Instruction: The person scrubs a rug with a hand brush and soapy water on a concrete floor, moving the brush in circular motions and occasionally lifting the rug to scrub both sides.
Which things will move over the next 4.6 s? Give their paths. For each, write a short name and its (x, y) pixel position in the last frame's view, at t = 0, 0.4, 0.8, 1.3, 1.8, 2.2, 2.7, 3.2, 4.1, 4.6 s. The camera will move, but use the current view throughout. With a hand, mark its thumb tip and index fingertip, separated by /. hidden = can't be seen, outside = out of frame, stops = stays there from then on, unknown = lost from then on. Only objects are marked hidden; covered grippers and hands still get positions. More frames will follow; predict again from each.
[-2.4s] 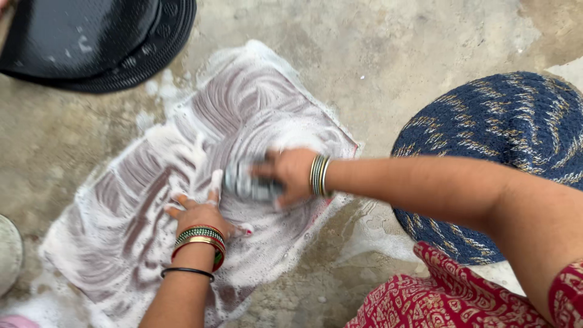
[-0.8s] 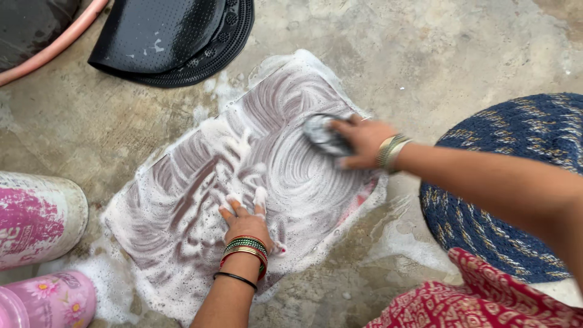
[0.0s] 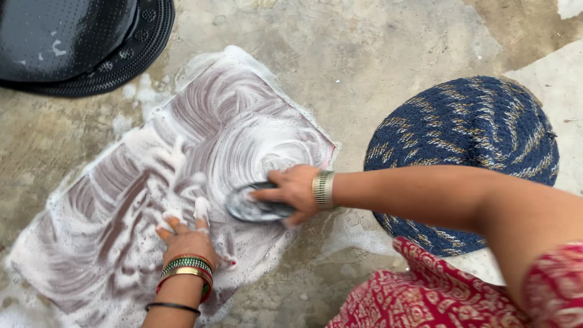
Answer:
oval black hand scrub brush: (261, 203) (243, 139) (300, 160) (302, 185) (286, 124) (275, 212) (271, 205) (247, 215) (151, 261) (111, 281)
left hand: (231, 261)/(197, 209) (227, 260)/(195, 208) (226, 259)/(192, 201) (229, 261)/(194, 205) (225, 258)/(194, 206) (219, 252)/(200, 213) (169, 282)/(155, 251) (158, 284)/(132, 266) (157, 288)/(133, 271) (119, 273)/(72, 275)
right hand: (292, 227)/(253, 197) (256, 171)/(243, 123) (323, 187)/(292, 151) (329, 210)/(289, 176) (303, 157)/(286, 113) (296, 245)/(276, 197) (274, 241)/(283, 189) (244, 256)/(260, 203) (171, 298)/(160, 240) (148, 303)/(139, 250)

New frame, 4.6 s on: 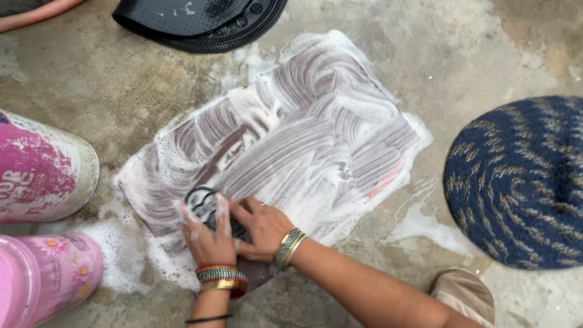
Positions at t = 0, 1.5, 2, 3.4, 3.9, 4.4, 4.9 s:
oval black hand scrub brush: (212, 211) (215, 166) (221, 177) (246, 108) (250, 136) (227, 169) (182, 165)
left hand: (224, 203)/(178, 200) (231, 177)/(213, 152) (239, 190)/(221, 171) (262, 116)/(253, 95) (264, 142)/(233, 121) (243, 175)/(218, 163) (207, 171)/(180, 158)
right hand: (239, 238)/(236, 190) (265, 185)/(269, 156) (265, 185)/(267, 156) (265, 190)/(264, 159) stops

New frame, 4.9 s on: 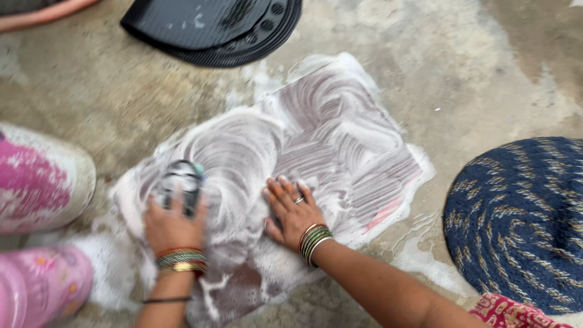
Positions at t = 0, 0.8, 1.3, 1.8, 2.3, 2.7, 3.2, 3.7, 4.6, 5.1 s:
oval black hand scrub brush: (180, 190) (218, 198) (201, 225) (158, 237) (145, 223) (234, 235) (231, 222) (212, 186) (258, 238) (247, 265)
left hand: (206, 198)/(178, 182) (234, 212)/(208, 194) (226, 232)/(185, 219) (186, 238)/(144, 236) (175, 225)/(134, 217) (231, 242)/(207, 228) (236, 262)/(198, 262) (271, 266)/(208, 242) (236, 242)/(225, 215) (192, 273)/(173, 258)
right hand: (265, 219)/(266, 187) (260, 224)/(258, 190) (265, 225)/(265, 190) (268, 240)/(257, 212) (265, 239)/(247, 210) (270, 242)/(255, 213) (235, 260)/(224, 212) (216, 207)/(206, 172) (271, 255)/(243, 225) (264, 290)/(236, 255)

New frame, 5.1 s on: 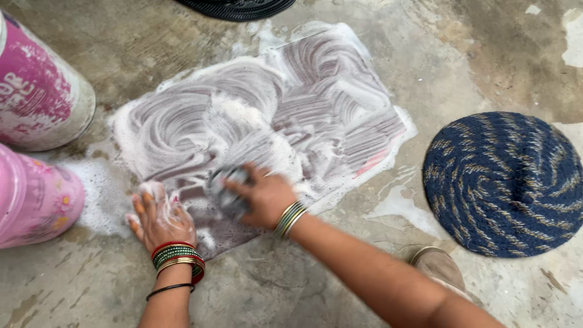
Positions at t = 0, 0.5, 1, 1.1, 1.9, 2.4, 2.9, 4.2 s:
oval black hand scrub brush: (232, 192) (210, 229) (191, 207) (195, 235) (267, 187) (201, 238) (262, 193) (169, 204)
left hand: (176, 203)/(159, 187) (154, 203)/(158, 189) (123, 203)/(144, 188) (128, 203)/(148, 188) (179, 190)/(140, 184) (165, 193)/(125, 203) (170, 213)/(150, 202) (98, 245)/(139, 216)
right hand: (245, 219)/(223, 180) (220, 259)/(194, 219) (196, 243)/(189, 193) (199, 266)/(181, 219) (262, 210)/(263, 172) (201, 273)/(189, 220) (258, 224)/(260, 181) (193, 224)/(163, 204)

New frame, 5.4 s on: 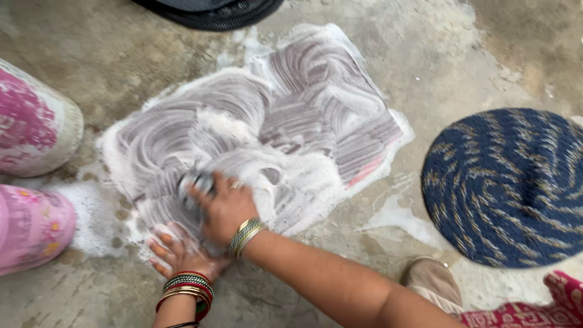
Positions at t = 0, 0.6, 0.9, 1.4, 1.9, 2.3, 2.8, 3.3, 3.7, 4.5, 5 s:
oval black hand scrub brush: (200, 194) (172, 208) (188, 160) (168, 178) (179, 173) (209, 178) (212, 157) (214, 152) (203, 147) (227, 128) (243, 133)
left hand: (238, 256)/(167, 223) (240, 253)/(182, 229) (239, 249)/(177, 225) (237, 252)/(175, 228) (237, 253)/(176, 227) (233, 222)/(167, 193) (229, 221)/(173, 182) (233, 221)/(176, 184) (235, 217)/(182, 183) (273, 190)/(214, 161) (276, 191)/(209, 156)
right hand: (208, 225)/(189, 186) (185, 234)/(155, 201) (197, 193)/(176, 160) (185, 208)/(156, 180) (187, 200)/(163, 168) (225, 202)/(200, 167) (225, 182)/(200, 147) (229, 181)/(203, 149) (213, 179)/(190, 141) (227, 156)/(218, 118) (253, 163)/(230, 128)

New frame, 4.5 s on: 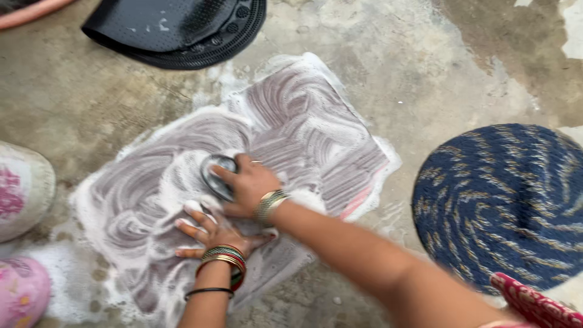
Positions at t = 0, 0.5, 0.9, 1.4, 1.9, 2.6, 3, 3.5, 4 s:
oval black hand scrub brush: (223, 178) (241, 181) (240, 179) (284, 175) (306, 155) (305, 177) (306, 179) (317, 168) (335, 169)
left hand: (276, 237)/(212, 208) (280, 236)/(207, 202) (277, 237)/(213, 207) (281, 230)/(247, 175) (285, 232)/(266, 176) (290, 236)/(264, 176) stops
right hand: (226, 207)/(214, 168) (253, 212)/(227, 177) (250, 212)/(225, 175) (306, 195)/(267, 178) (323, 176)/(294, 158) (324, 195)/(287, 180) (326, 200)/(290, 181) (332, 193)/(301, 169) (348, 192)/(317, 169)

